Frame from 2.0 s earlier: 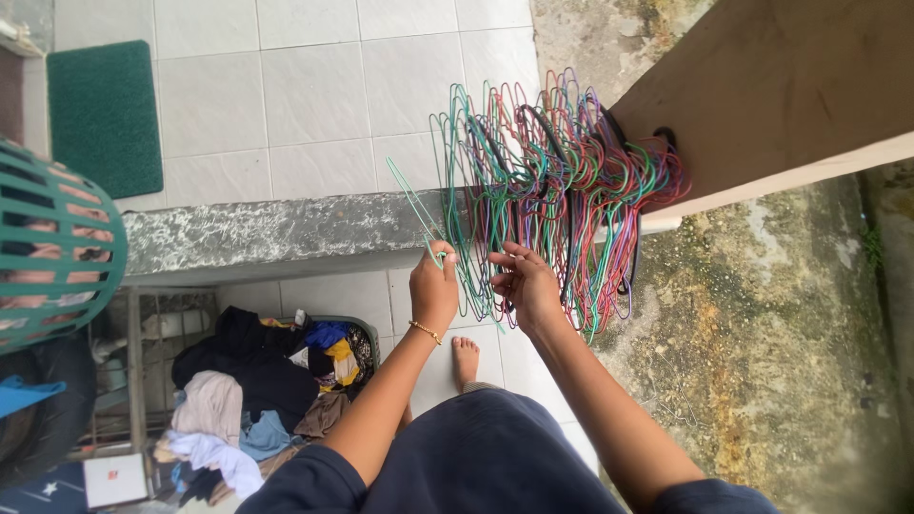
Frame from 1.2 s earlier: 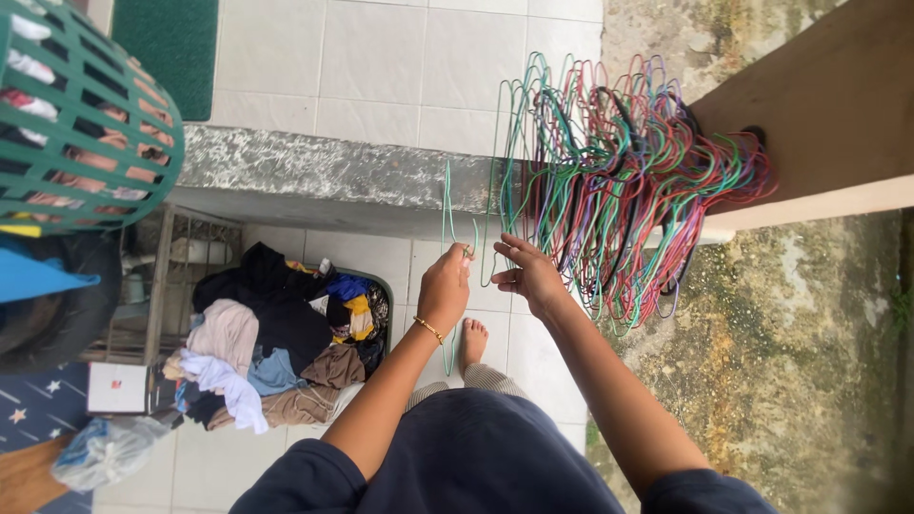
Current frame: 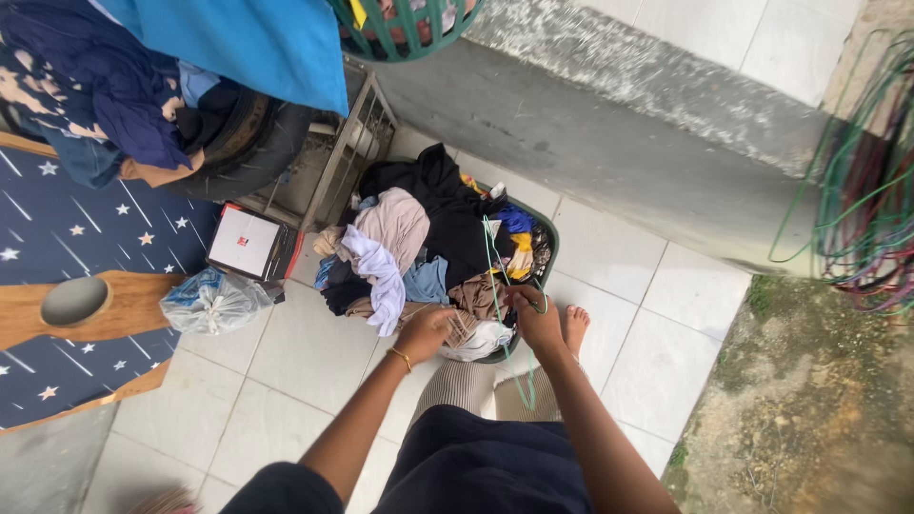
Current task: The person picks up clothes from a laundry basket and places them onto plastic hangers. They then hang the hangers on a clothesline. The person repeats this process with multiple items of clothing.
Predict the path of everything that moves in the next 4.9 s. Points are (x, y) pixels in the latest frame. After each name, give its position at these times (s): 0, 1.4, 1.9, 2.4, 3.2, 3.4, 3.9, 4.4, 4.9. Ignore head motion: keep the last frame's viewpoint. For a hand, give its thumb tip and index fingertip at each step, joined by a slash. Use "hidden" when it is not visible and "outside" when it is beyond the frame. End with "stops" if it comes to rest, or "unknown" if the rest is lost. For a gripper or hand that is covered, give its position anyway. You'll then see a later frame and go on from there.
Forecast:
green wire hanger: (511, 300) (489, 317) (547, 323) (549, 349) (553, 374) (560, 385) (559, 380) (544, 387) (569, 401)
pinkish-beige shirt: (393, 226) (447, 287) (512, 287) (499, 330) (505, 366) (527, 357) (527, 339) (501, 343) (503, 336)
small lavender garment: (377, 276) (428, 338) (410, 323) (391, 351) stops
left hand: (450, 326)/(453, 310) (439, 354)/(444, 337) (367, 299)/(358, 294) (458, 294)/(484, 297) (486, 427)/(501, 405) (475, 400)/(487, 394) (488, 316)/(490, 309) (484, 359)/(492, 350) (439, 295)/(440, 296)
right hand: (517, 291)/(506, 288) (484, 298)/(485, 306) (551, 305)/(547, 312) (558, 349)/(549, 361) (546, 349)/(532, 341) (548, 372)/(541, 353) (525, 406)/(526, 399) (527, 365)/(520, 371) (597, 372)/(588, 385)

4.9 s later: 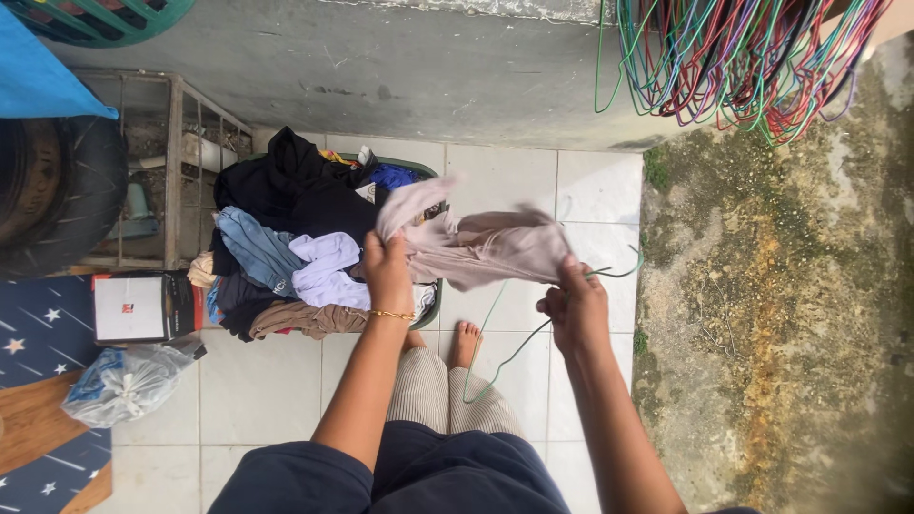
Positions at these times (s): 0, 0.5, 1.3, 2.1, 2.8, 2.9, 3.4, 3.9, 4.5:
green wire hanger: (550, 293) (543, 290) (530, 290) (534, 264) (512, 295) (505, 298) (499, 257) (516, 229) (543, 209)
pinkish-beige shirt: (471, 250) (484, 264) (488, 294) (501, 298) (456, 228) (455, 223) (473, 202) (471, 150) (513, 154)
left hand: (397, 228)/(400, 230) (442, 277)/(425, 257) (495, 358)/(524, 339) (503, 299)/(498, 292) (428, 225)/(433, 182) (439, 234)/(432, 179) (447, 266)/(461, 217) (396, 278)/(408, 259) (489, 329)/(486, 321)
right hand: (570, 256)/(565, 271) (520, 281)/(513, 279) (521, 279)/(518, 283) (550, 297)/(545, 323) (540, 300)/(524, 292) (526, 308)/(513, 301) (515, 229)/(498, 226) (565, 201)/(551, 194) (564, 189)/(548, 180)

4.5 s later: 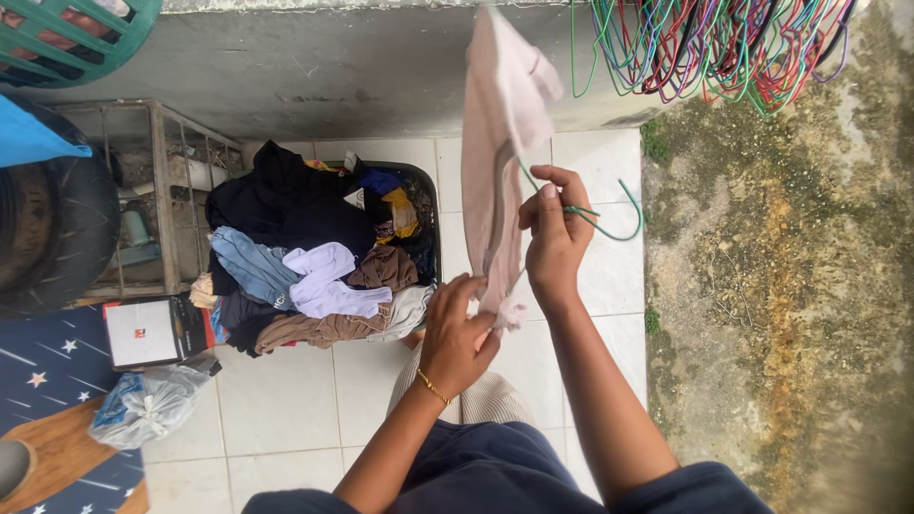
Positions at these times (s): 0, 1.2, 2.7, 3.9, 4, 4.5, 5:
green wire hanger: (531, 207) (524, 283) (537, 286) (535, 228) (535, 227) (558, 234) (573, 237)
pinkish-beige shirt: (497, 157) (458, 218) (462, 139) (516, 206) (510, 197) (522, 218) (554, 211)
left hand: (495, 332)/(492, 324) (394, 184)/(400, 184) (467, 250)/(459, 210) (538, 326)/(538, 326) (537, 329)/(537, 324) (497, 302)/(484, 293) (499, 311)/(491, 307)
right hand: (548, 185)/(533, 178) (551, 283)/(532, 282) (600, 293)/(564, 281) (537, 207)/(523, 217) (538, 211)/(526, 219) (579, 218)/(573, 230) (596, 220)/(586, 239)

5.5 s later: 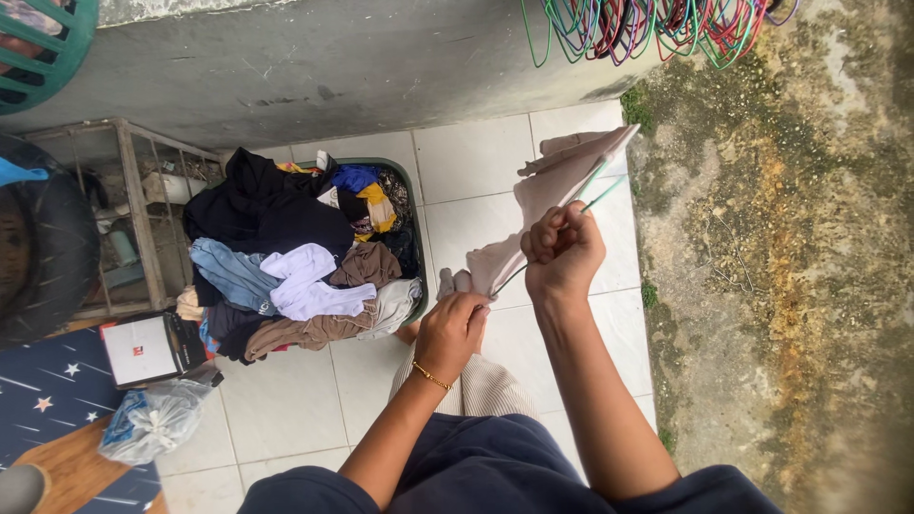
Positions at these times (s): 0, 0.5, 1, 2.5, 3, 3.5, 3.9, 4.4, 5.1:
green wire hanger: (557, 226) (474, 240) (459, 285) (579, 228) (563, 253) (545, 276) (504, 296) (522, 287) (538, 287)
pinkish-beige shirt: (540, 200) (527, 196) (472, 246) (503, 202) (500, 237) (495, 264) (452, 255) (459, 232) (485, 239)
small lavender garment: (308, 283) (308, 283) (308, 283) (390, 280) (426, 282) (407, 252) (440, 272) (454, 269) (486, 283)
left hand: (485, 309)/(481, 300) (464, 269)/(460, 257) (448, 279)/(446, 277) (369, 281)/(370, 274) (379, 265)/(412, 258) (389, 265)/(420, 237) (490, 268)/(512, 276) (507, 302)/(511, 292) (486, 334)/(488, 298)
right hand: (575, 208)/(564, 224) (492, 264)/(474, 217) (465, 292)/(463, 286) (606, 212)/(603, 182) (579, 242)/(574, 211) (565, 271)/(559, 238) (528, 288)/(510, 255) (553, 284)/(536, 251) (562, 278)/(550, 247)

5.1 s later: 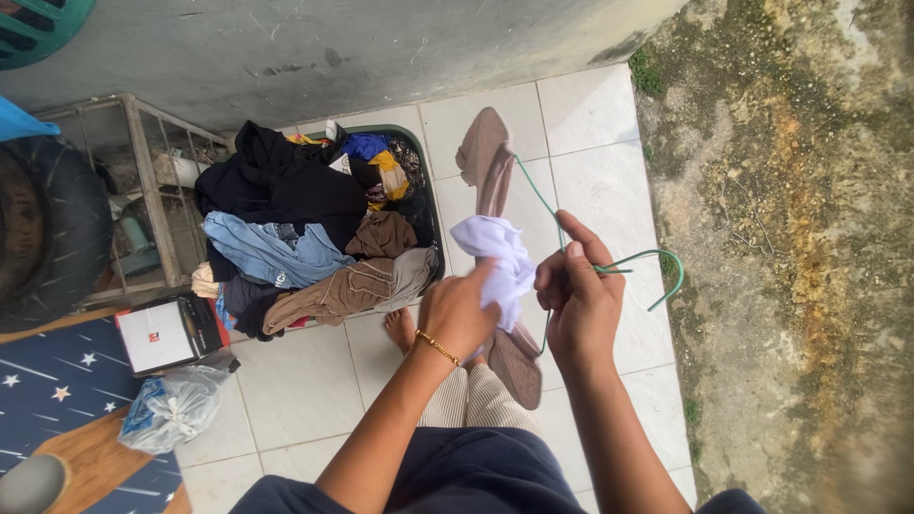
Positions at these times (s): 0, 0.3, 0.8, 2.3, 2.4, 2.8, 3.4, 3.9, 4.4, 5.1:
green wire hanger: (550, 257) (541, 265) (554, 266) (550, 255) (552, 249) (567, 231) (554, 203) (528, 223) (565, 264) (593, 281)
pinkish-beige shirt: (493, 214) (485, 221) (487, 250) (481, 199) (479, 193) (514, 192) (496, 158) (495, 179) (519, 207) (568, 330)
small lavender garment: (497, 261) (505, 272) (501, 304) (507, 271) (508, 266) (528, 250) (505, 212) (517, 243) (534, 308) (567, 316)
small royal blue garment: (366, 146) (366, 146) (366, 146) (366, 146) (366, 146) (366, 146) (388, 104) (497, 117) (551, 227) (584, 324)
left hand: (501, 312)/(499, 278) (522, 354)/(534, 349) (509, 314)/(502, 291) (495, 260)/(493, 249) (483, 247)/(482, 230) (425, 221)/(415, 205) (391, 188)/(386, 182) (472, 226)/(481, 220) (447, 243)/(454, 234) (481, 331)/(490, 251)
right hand: (573, 244)/(559, 217) (567, 243)/(548, 218) (583, 243)/(552, 239) (575, 256)/(546, 261) (575, 252)/(547, 257) (588, 229)/(563, 235) (574, 200)/(549, 209) (523, 232)/(513, 215) (561, 261)/(555, 253) (571, 267)/(564, 259)

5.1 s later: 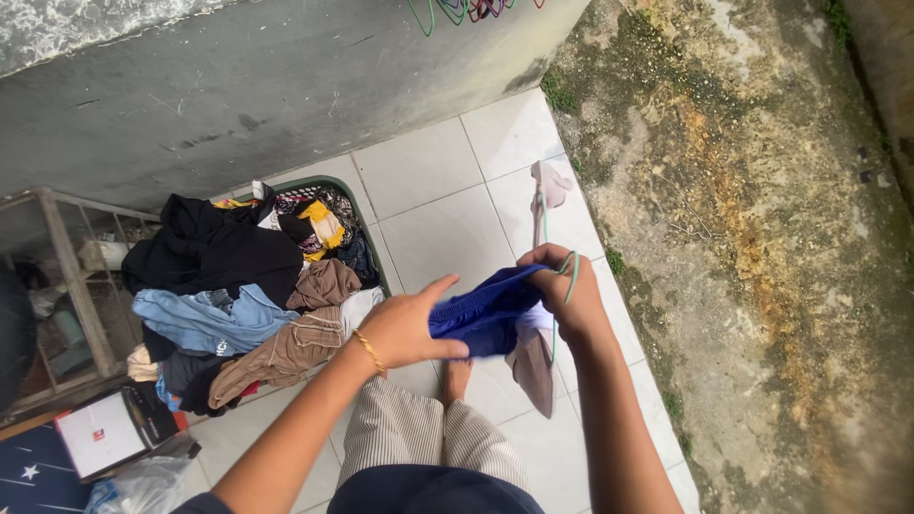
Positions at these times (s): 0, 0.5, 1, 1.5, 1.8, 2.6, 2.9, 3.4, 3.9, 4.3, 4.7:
green wire hanger: (551, 286) (531, 296) (444, 306) (489, 308) (514, 311) (482, 272) (462, 251) (451, 259) (536, 342) (591, 420) (660, 477)
pinkish-beige shirt: (537, 336) (491, 285) (376, 209) (447, 302) (476, 321) (431, 288) (383, 258) (363, 281) (455, 340) (519, 468) (515, 447)
small lavender garment: (534, 323) (495, 321) (492, 293) (472, 351) (484, 364) (439, 334) (365, 295) (377, 297) (456, 379) (566, 477) (676, 454)
small royal blue garment: (486, 311) (433, 293) (432, 279) (512, 384) (522, 448) (276, 389) hidden (101, 166) (427, 422) outside outside
left hand: (455, 353)/(452, 275) (424, 278)/(425, 267) (494, 272)/(462, 223) (425, 290)/(380, 255) (435, 279)/(428, 264) (408, 243)/(398, 226) (335, 250)/(350, 225) (380, 321)/(379, 309) (446, 411)/(445, 399) (574, 417)/(577, 415) (655, 494)/(670, 490)
right hand: (528, 276)/(521, 270) (539, 274)/(537, 238) (458, 334)/(439, 293) (513, 301)/(474, 282) (535, 303)/(500, 280) (502, 262)/(479, 228) (486, 244)/(487, 196) (473, 256)/(481, 208) (560, 345)/(557, 299) (605, 429)/(610, 400) outside

